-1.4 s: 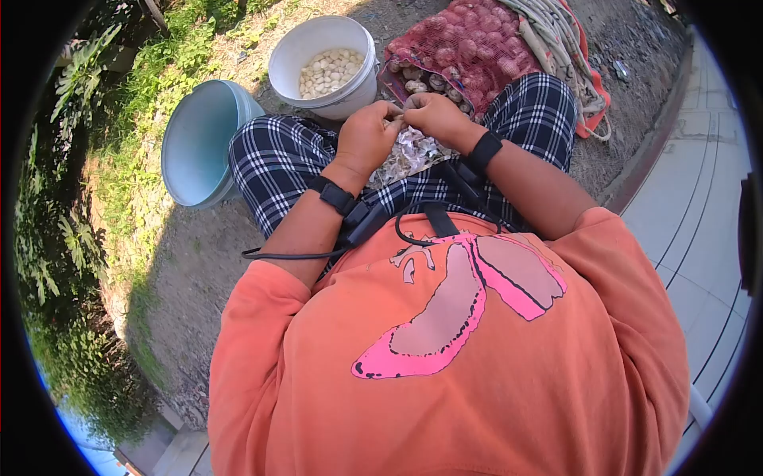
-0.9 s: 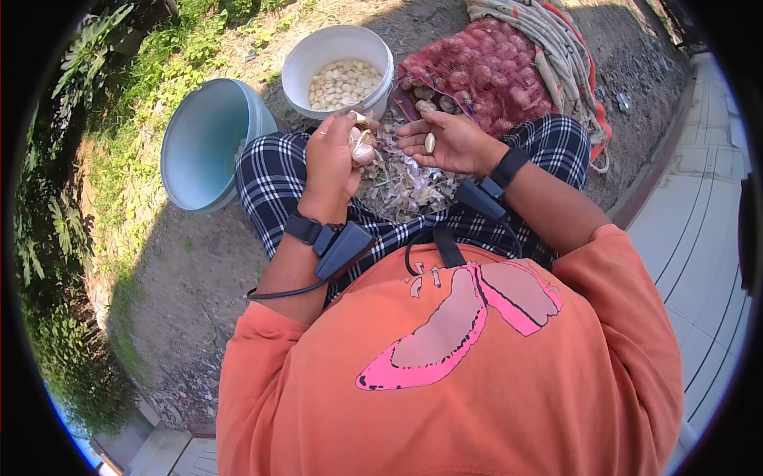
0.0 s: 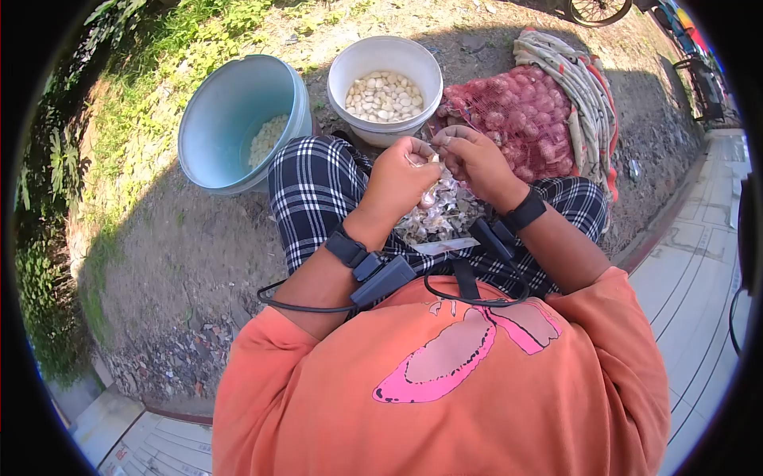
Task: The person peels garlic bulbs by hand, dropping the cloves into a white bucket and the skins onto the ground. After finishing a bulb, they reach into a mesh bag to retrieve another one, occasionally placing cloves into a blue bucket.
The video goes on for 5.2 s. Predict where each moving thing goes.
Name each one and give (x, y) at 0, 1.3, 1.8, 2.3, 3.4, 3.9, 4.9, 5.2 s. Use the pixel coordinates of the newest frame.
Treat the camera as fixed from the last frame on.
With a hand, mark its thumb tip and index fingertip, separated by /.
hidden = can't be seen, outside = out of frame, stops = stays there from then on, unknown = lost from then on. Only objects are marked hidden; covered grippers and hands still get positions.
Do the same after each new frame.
partial garlic bulb with stem: (420, 159) hidden (440, 194) hidden (442, 194) stops
small garlic clove: (434, 156) (449, 170) (455, 166) (457, 165) (452, 169) (454, 173) (468, 157) (467, 163)
left hand: (438, 167)/(431, 155) (452, 175)/(444, 167) (458, 176)/(453, 164) (458, 172)/(452, 162) (459, 175)/(451, 160) (453, 177)/(453, 167) (463, 155)/(474, 154) (458, 155)/(463, 163)
right hand: (447, 141)/(439, 142) (459, 176)/(457, 175) (468, 167)/(467, 170) (467, 164)/(462, 168) (479, 157)/(478, 153) (468, 178)/(464, 172) (488, 162)/(481, 165) (469, 173)/(468, 156)

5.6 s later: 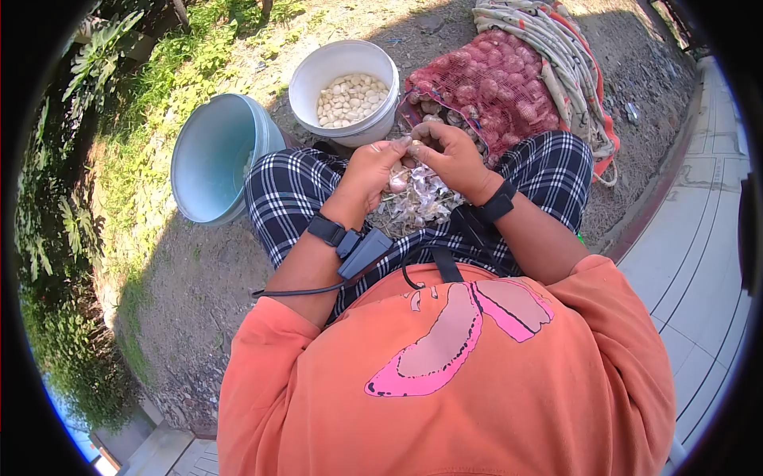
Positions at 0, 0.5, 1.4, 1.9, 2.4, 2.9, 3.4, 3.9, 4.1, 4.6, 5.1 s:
partial garlic bulb with stem: (398, 178) (401, 178) (398, 188) (365, 168) (257, 173) (232, 165) hidden hidden hidden hidden (223, 177)
left hand: (404, 139)/(409, 154) (403, 142)/(412, 153) (409, 157)/(409, 159) (383, 138)/(382, 133) (262, 152)/(253, 146) (247, 162)/(233, 155) (235, 178)/(223, 166) (234, 181)/(225, 168) (231, 178)/(223, 164) (231, 174)/(230, 160) (238, 169)/(235, 161)
right hand: (416, 150)/(412, 144) (415, 150)/(412, 139) (626, 166)/(623, 165) (639, 132)/(628, 120) (422, 20)/(418, 24) (335, 79)/(340, 81) (344, 95)/(340, 97) (344, 92)/(338, 95) (343, 95)/(339, 96) (347, 95)/(348, 99) (322, 83)/(329, 87)

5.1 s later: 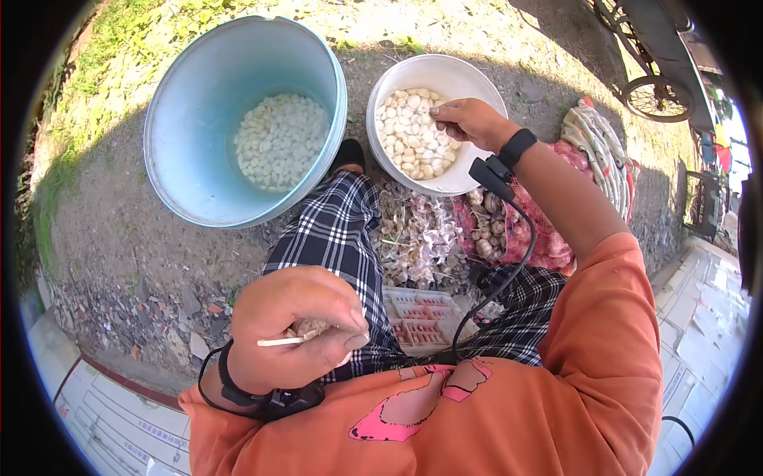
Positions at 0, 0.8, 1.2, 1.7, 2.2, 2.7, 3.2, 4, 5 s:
partial garlic bulb with stem: (315, 332) (410, 328) (487, 318) (505, 285) (518, 295) (529, 277) (529, 274) (528, 270) (535, 273)
left hand: (355, 335)/(355, 319) (441, 325)/(444, 314) (492, 306)/(499, 299) (505, 268)/(512, 261) (522, 284)/(521, 273) (537, 279)/(546, 241) (518, 308)/(532, 249) (532, 280)/(547, 258) (546, 281)/(546, 260)
right hand: (435, 113)/(437, 123) (578, 169)/(575, 161) (590, 228)/(598, 227) (599, 226)/(599, 225) (599, 228)/(595, 228) (610, 224)/(605, 211) (531, 303)/(521, 284) (535, 278)/(538, 253) (569, 274)/(567, 253)

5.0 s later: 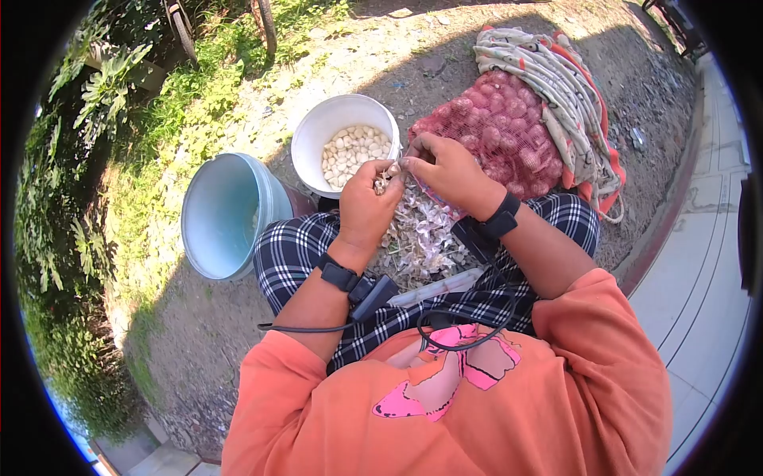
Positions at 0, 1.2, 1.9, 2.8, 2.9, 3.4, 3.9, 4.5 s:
partial garlic bulb with stem: (385, 180) (388, 187) (395, 196) (386, 190) (387, 190) (381, 188) (382, 187) (384, 183)
left hand: (401, 178)/(393, 165) (405, 186)/(404, 180) (406, 196)/(399, 185) (410, 191)/(399, 185) (408, 190)/(398, 185) (408, 187)/(399, 175) (408, 186)/(400, 173) (405, 176)/(399, 166)
right hand: (410, 158)/(414, 147) (423, 181)/(420, 179) (414, 191)/(415, 186) (417, 182)/(416, 175) (417, 181)/(416, 176) (416, 166)/(413, 173) (415, 166)/(411, 170) (409, 167)/(409, 174)

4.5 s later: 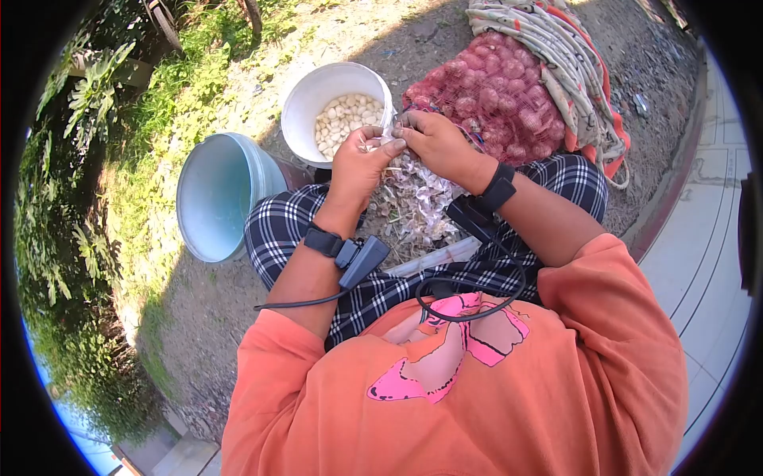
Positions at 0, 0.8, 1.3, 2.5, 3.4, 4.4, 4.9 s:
partial garlic bulb with stem: (374, 146) (373, 163) (374, 164) (371, 163) (405, 199) (379, 180) (408, 214)
left hand: (395, 138)/(389, 128) (387, 141)/(393, 126) (383, 136)/(397, 131) (371, 132)/(389, 123) (409, 218)/(405, 195) (408, 185)/(395, 161) (429, 219)/(415, 201)
right hand: (399, 129)/(400, 136) (417, 138)/(409, 138) (406, 131)/(403, 123) (424, 159)/(435, 155) (382, 122)/(382, 129) (392, 168)/(390, 151) (422, 190)/(414, 183)

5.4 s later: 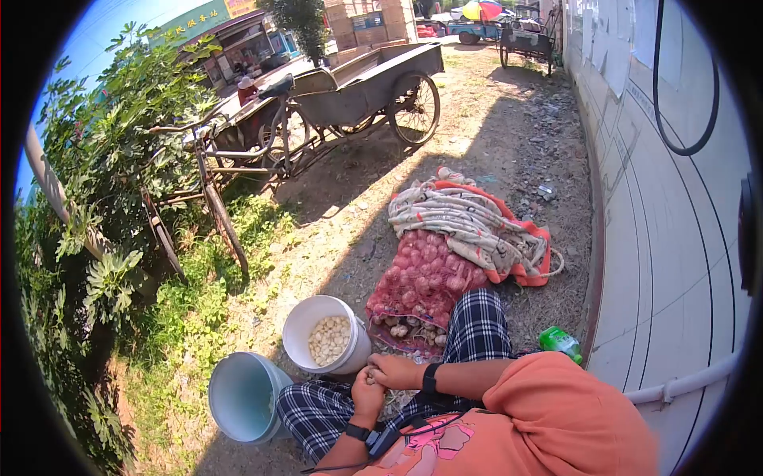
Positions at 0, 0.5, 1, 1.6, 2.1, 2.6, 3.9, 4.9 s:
right hand: (373, 371)/(374, 363) (381, 373)/(384, 373) (381, 357)/(377, 366) (385, 381)/(384, 387) (388, 383)/(387, 382) (384, 372)/(387, 372) (384, 373)/(382, 369) (386, 368)/(386, 365)

